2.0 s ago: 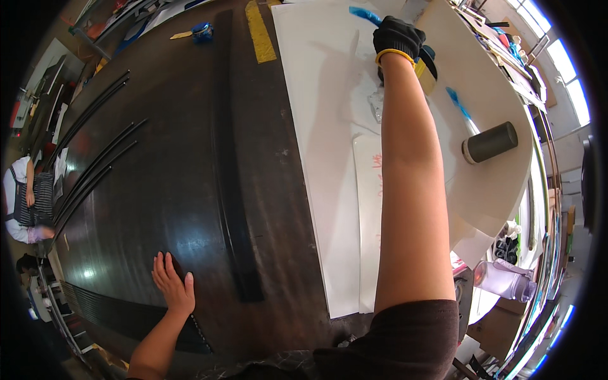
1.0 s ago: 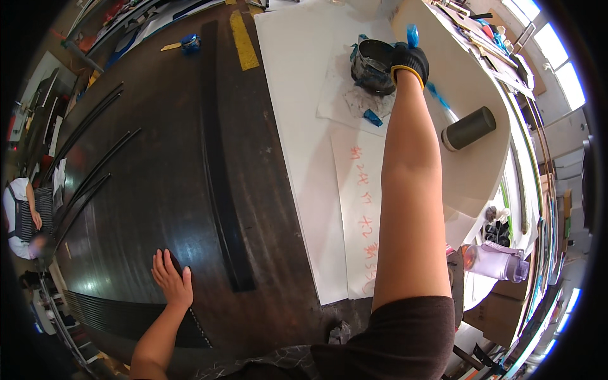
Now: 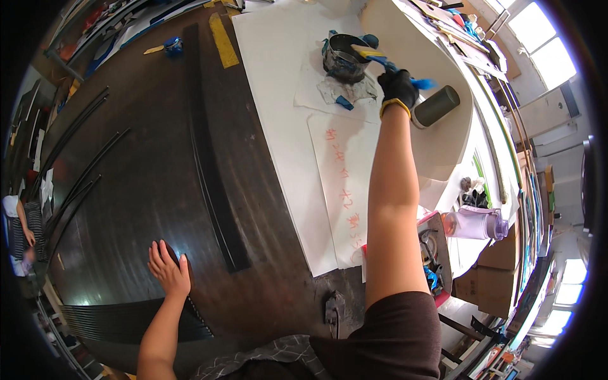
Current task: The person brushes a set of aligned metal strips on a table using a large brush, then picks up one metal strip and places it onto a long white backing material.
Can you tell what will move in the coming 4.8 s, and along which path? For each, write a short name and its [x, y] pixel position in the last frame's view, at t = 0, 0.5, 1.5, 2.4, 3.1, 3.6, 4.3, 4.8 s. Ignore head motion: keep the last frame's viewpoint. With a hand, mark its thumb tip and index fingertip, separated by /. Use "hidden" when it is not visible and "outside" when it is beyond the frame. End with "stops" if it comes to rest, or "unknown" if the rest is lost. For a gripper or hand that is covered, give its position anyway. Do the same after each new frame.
blue-handled wide brush with yellow band: [389, 66] [387, 77] [386, 68] [308, 302] [163, 339] [179, 340] [192, 354] [99, 349]
right hand: [387, 75]/[396, 79] [383, 84]/[395, 87] [389, 84]/[384, 73] [334, 323]/[321, 311] [177, 352]/[174, 347] [190, 353]/[188, 352] [202, 367]/[200, 366] [106, 355]/[104, 352]

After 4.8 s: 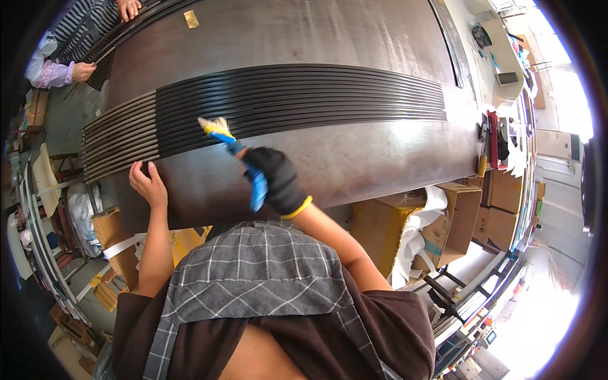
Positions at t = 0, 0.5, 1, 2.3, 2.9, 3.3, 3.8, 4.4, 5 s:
blue-handled wide brush with yellow band: [237, 149] [296, 106] [407, 112] [289, 87] [224, 88] [200, 90] [228, 133] [230, 166] [420, 152]
left hand: [151, 164]/[141, 162] [142, 163]/[133, 159] [142, 162]/[133, 157] [137, 163]/[127, 152] [138, 163]/[128, 153] unknown
right hand: [262, 159]/[258, 153] [302, 123]/[296, 116] [412, 122]/[411, 127] [293, 101]/[292, 98] [236, 94]/[238, 91] [214, 89]/[217, 86] [241, 141]/[245, 138] [245, 177]/[247, 172] [429, 168]/[426, 164]

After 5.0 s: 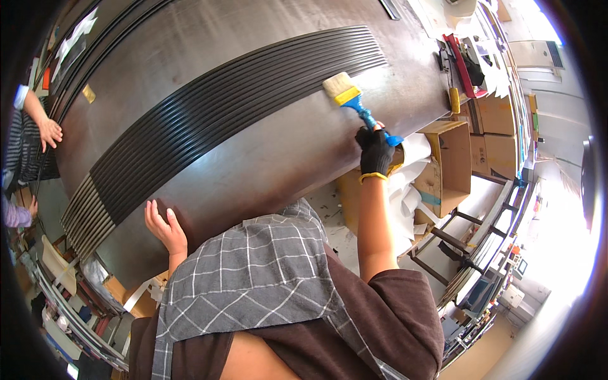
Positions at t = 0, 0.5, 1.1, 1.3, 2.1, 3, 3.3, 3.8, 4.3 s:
blue-handled wide brush with yellow band: [362, 111] [375, 93] [374, 76] [403, 72] [401, 70] [388, 87] [343, 133] [340, 151] [344, 150]
right hand: [378, 127]/[374, 122] [392, 103]/[389, 102] [402, 87]/[398, 83] [413, 82]/[408, 80] [404, 79]/[408, 85] [408, 104]/[403, 111] [359, 147]/[348, 153] [358, 162]/[339, 177] [362, 161]/[346, 170]

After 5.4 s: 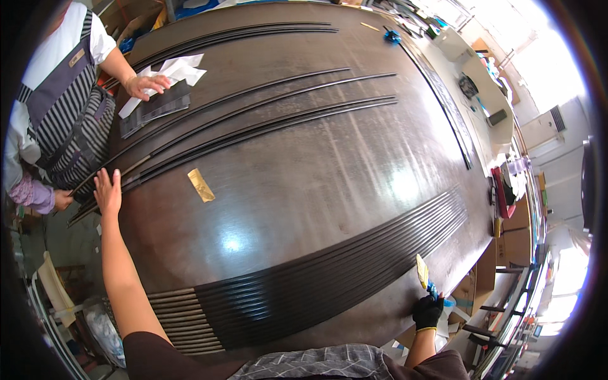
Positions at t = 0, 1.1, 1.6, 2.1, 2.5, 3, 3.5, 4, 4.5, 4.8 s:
blue-handled wide brush with yellow band: [430, 287] [431, 289] [428, 290] [425, 290] [424, 290] [416, 281] [458, 248] [424, 280] [446, 254] [450, 246]
left hand: [119, 172]/[104, 168] [142, 154]/[130, 144] [271, 114]/[265, 100] [278, 110]/[270, 96] [286, 116]/[271, 93] [459, 122]/[462, 90] [313, 345]/[304, 340] [299, 351]/[283, 350] stops
right hand: [444, 293]/[433, 303] [445, 291]/[434, 303] [442, 294]/[433, 304] [439, 293]/[432, 295] [435, 294]/[428, 294] [430, 289]/[423, 284] [466, 253]/[461, 257] [432, 285]/[432, 280] [450, 262]/[447, 259] [461, 249]/[457, 254]

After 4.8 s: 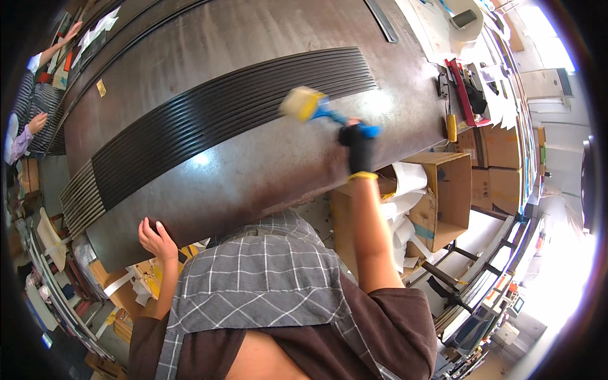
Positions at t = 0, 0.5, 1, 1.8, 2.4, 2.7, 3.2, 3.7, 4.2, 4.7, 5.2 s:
blue-handled wide brush with yellow band: [331, 113] [261, 136] [325, 76] [149, 169] [148, 134] [121, 162] [118, 181] [138, 202] [162, 207] [180, 200] [282, 153]
right hand: [353, 121]/[346, 128] [281, 143]/[280, 136] [329, 85]/[328, 82] [168, 169]/[164, 165] [155, 145]/[158, 148] [129, 160]/[132, 163] [124, 183]/[129, 178] [151, 209]/[152, 206] [171, 219]/[173, 216] [201, 205]/[201, 205] [306, 162]/[300, 162]

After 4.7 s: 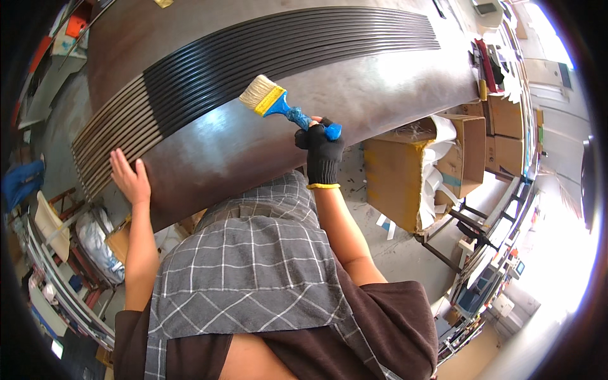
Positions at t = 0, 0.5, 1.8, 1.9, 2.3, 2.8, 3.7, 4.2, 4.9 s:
blue-handled wide brush with yellow band: [293, 114] [388, 83] [467, 70] [462, 57] [444, 44] [446, 36] [441, 24] [446, 36] [470, 61]
left hand: [138, 158]/[118, 149] [182, 150]/[174, 154] [175, 151]/[167, 158] [175, 152]/[167, 158] [174, 155]/[166, 160] [173, 156]/[165, 160] [171, 162]/[164, 164] stops
right hand: [327, 117]/[321, 119] [409, 93]/[401, 92] [472, 74]/[470, 75] [467, 67]/[464, 64] [458, 51]/[455, 49] [457, 45]/[455, 50] [451, 34]/[453, 40] [453, 42]/[457, 47] [470, 67]/[475, 70]

